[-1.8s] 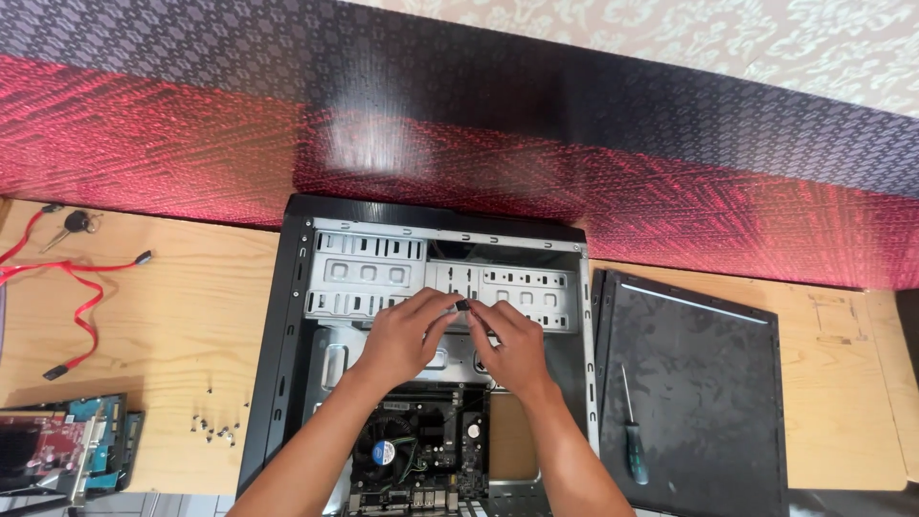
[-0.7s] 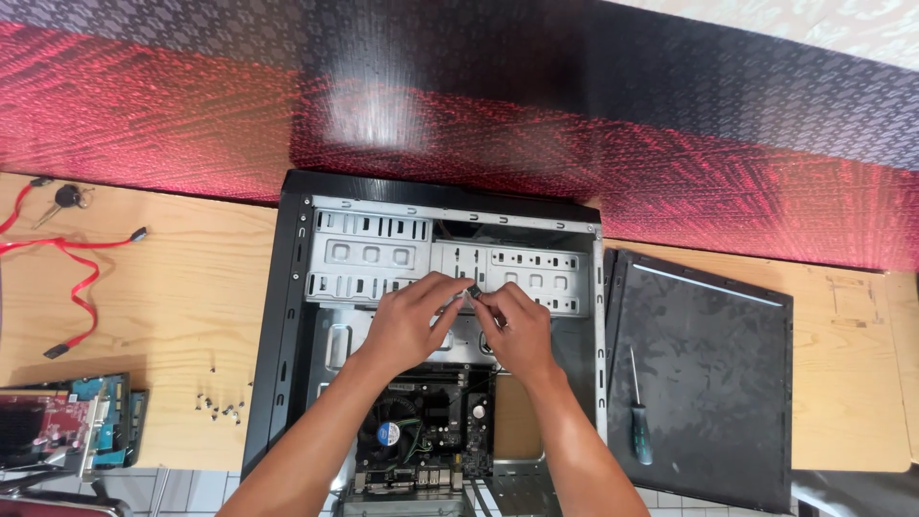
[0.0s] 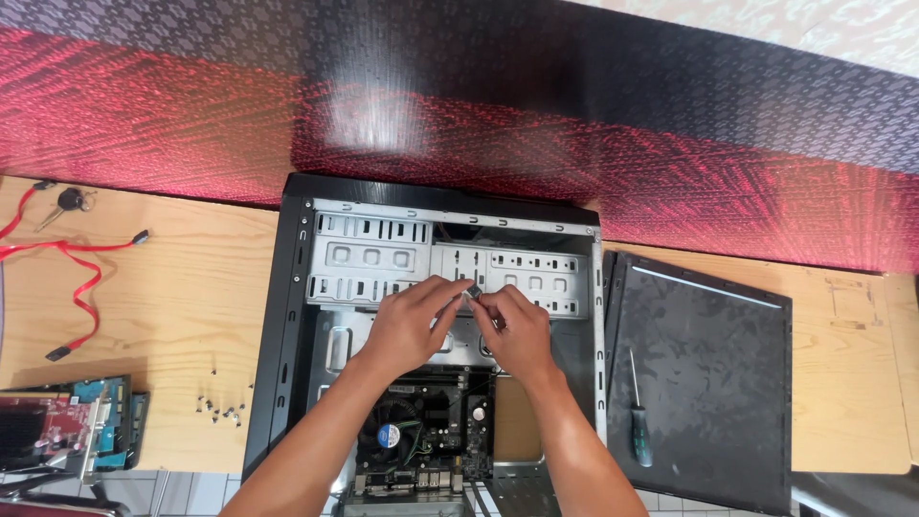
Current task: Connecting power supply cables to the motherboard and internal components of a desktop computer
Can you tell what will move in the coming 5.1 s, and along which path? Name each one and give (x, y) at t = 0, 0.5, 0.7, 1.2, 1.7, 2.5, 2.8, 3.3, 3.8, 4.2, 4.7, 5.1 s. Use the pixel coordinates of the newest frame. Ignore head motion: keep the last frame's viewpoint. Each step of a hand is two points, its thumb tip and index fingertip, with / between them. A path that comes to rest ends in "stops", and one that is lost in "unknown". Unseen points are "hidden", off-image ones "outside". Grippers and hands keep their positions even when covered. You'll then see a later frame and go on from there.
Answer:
thin multicolored cable with black connector: (475, 294) (503, 285) (507, 285) (478, 315) (474, 430) (483, 455) (479, 461) (475, 460) stops
left hand: (455, 298)/(471, 284) (456, 297)/(472, 284) (451, 295)/(465, 282) (319, 236)/(292, 213) (340, 219)/(299, 205) (342, 220)/(314, 208) (340, 222)/(310, 209) stops
right hand: (473, 302)/(477, 307) (511, 285)/(493, 296) (515, 285)/(499, 295) (468, 315)/(470, 334) (460, 439)/(484, 460) (482, 457)/(478, 459) (486, 473)/(476, 476) (489, 467)/(468, 468) (491, 469)/(468, 474) (490, 466)/(468, 471) (484, 467)/(467, 472) (469, 464)/(464, 470)

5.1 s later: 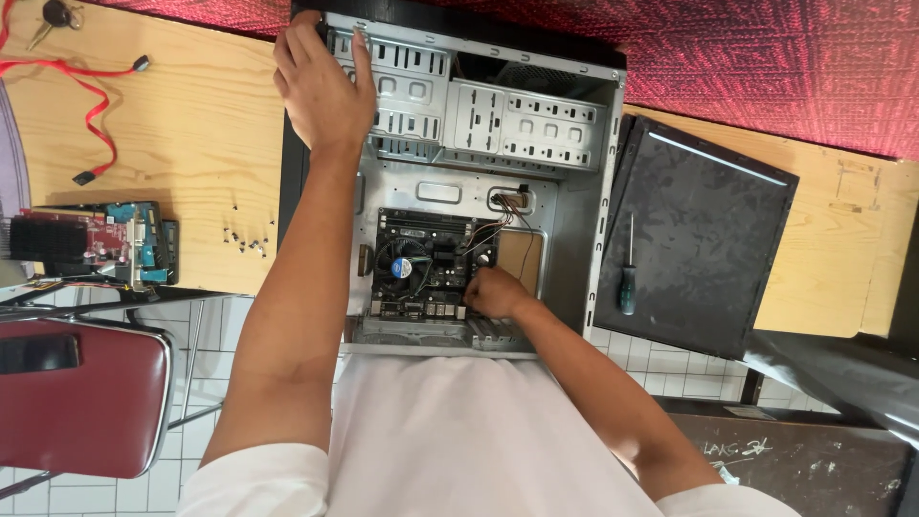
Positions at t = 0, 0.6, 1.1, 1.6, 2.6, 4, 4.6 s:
thin multicolored cable with black connector: (472, 299) (471, 300) (469, 300) (468, 300) (469, 300) (468, 301) (494, 297)
bundle of thin front-panel wires: (504, 214) (504, 214) (504, 214) (504, 214) (504, 214) (504, 214) (478, 237)
left hand: (355, 35)/(321, 25) (355, 38)/(320, 27) (356, 40)/(319, 25) (357, 42)/(321, 27) (359, 45)/(326, 29) (361, 54)/(336, 43) (355, 63)/(336, 53)
right hand: (470, 300)/(465, 305) (461, 302)/(479, 313) (460, 303)/(483, 311) (460, 301)/(479, 301) (458, 304)/(477, 300) (460, 304)/(478, 301) (477, 233)/(478, 242)

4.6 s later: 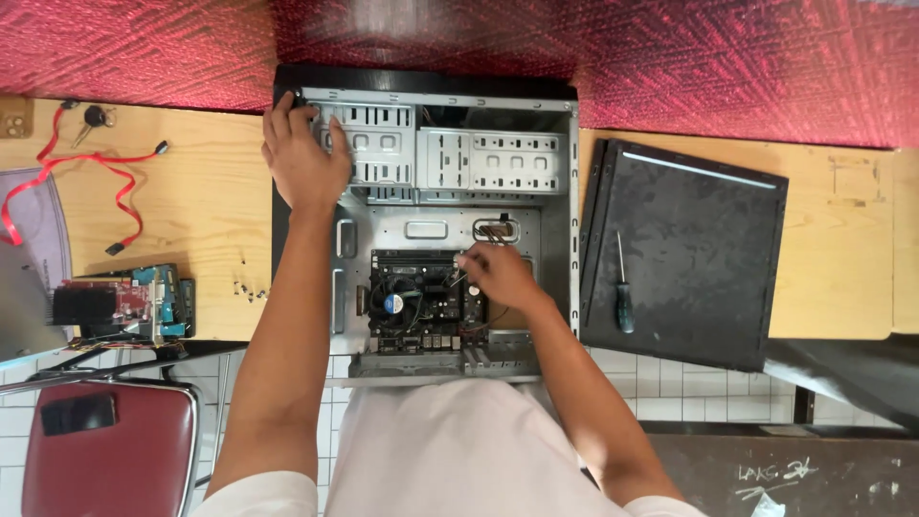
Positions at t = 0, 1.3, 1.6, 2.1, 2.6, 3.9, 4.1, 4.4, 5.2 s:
bundle of thin front-panel wires: (470, 264) (495, 246) (499, 247) (495, 239) stops
left hand: (332, 121)/(316, 115) (323, 106)/(300, 92) (460, 204)/(458, 198) (461, 232)/(461, 194) (464, 236)/(462, 191) (463, 249)/(462, 195) stops
right hand: (460, 259)/(464, 268) (491, 230)/(499, 237) (513, 231)/(514, 228) (505, 227)/(502, 216) (499, 228)/(490, 217) (488, 219)/(495, 221) (488, 216)/(494, 223) (488, 219)/(490, 220) (494, 228)/(489, 222)

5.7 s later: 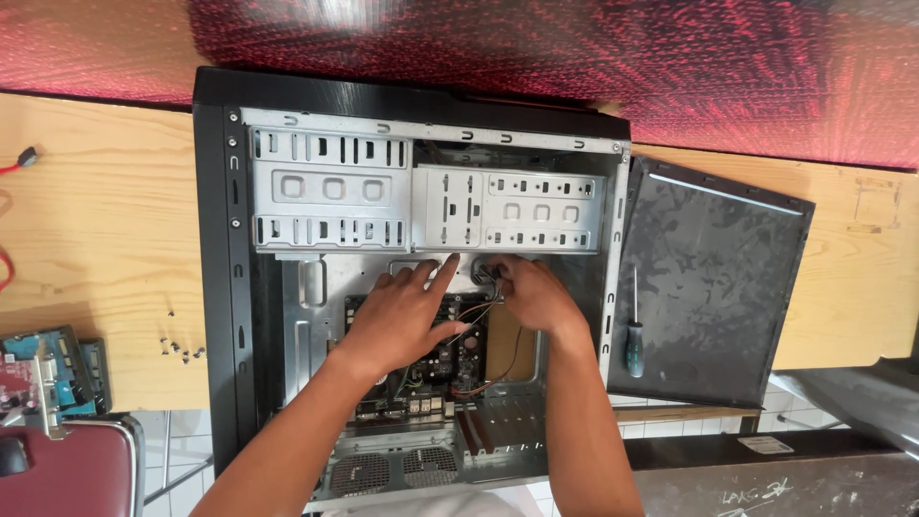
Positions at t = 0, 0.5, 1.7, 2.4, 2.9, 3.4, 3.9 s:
bundle of thin front-panel wires: (491, 287) (491, 288) (501, 285) (510, 311) (498, 319) (496, 322) (471, 317)
left hand: (463, 325)/(455, 259) (463, 327)/(454, 262) (484, 495)/(471, 445) (467, 496)/(453, 486) outside/(462, 486) (500, 351)/(503, 321) (459, 306)/(466, 304)
right hand: (503, 286)/(491, 265) (505, 282)/(499, 265) (513, 298)/(521, 309) (535, 291)/(521, 310) (520, 316)/(511, 307) (503, 311)/(487, 292) (488, 321)/(475, 306)

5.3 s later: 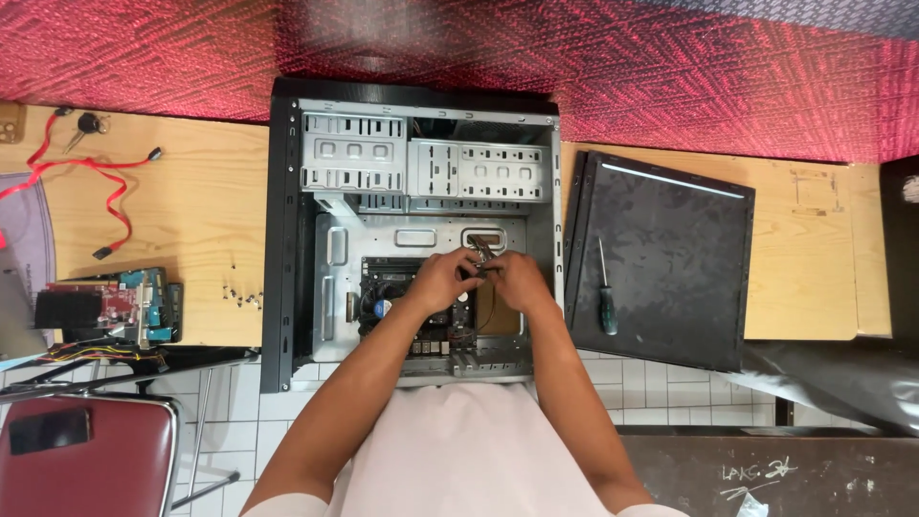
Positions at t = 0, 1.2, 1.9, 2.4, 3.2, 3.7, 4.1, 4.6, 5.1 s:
left hand: (477, 282)/(478, 261) (483, 294)/(478, 284) (466, 283)/(469, 273) (458, 275)/(464, 261) stops
right hand: (493, 274)/(482, 266) (489, 288)/(483, 288) (486, 279)/(481, 270) (472, 282)/(474, 276) (489, 282)/(486, 282) (488, 281)/(483, 285) (487, 280)/(482, 283) (486, 273)/(482, 274) (483, 272)/(479, 274)

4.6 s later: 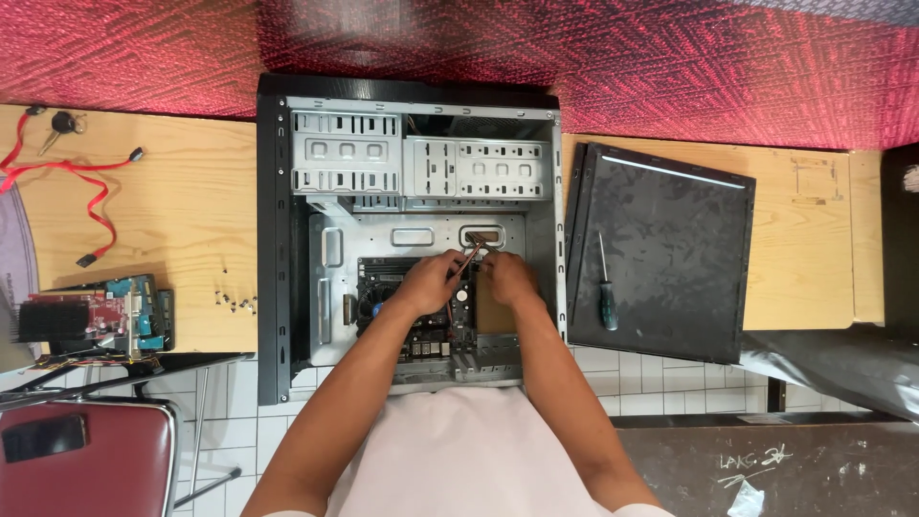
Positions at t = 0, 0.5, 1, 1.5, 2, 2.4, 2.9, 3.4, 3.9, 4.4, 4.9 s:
bundle of thin front-panel wires: (475, 256) (475, 254) (476, 257) (478, 257) (471, 260) (454, 264) (452, 269) (450, 269) (456, 261) stops
left hand: (455, 277)/(463, 259) (456, 279)/(463, 261) (458, 280)/(466, 262) (462, 281)/(468, 265) (463, 269)/(461, 258) (415, 236)/(417, 229) (409, 251)/(411, 242) (408, 245)/(409, 234) (421, 253)/(423, 245) (440, 284)/(441, 267) (433, 269)/(439, 263)
right hand: (486, 270)/(481, 271) (483, 269)/(479, 271) (478, 272)/(478, 272) (479, 274)/(480, 273) (477, 279)/(479, 275) (476, 273)/(478, 273) (485, 283)/(481, 275) (484, 285)/(476, 279) (474, 275)/(478, 273) (478, 274)/(477, 269) (486, 260)/(475, 238)

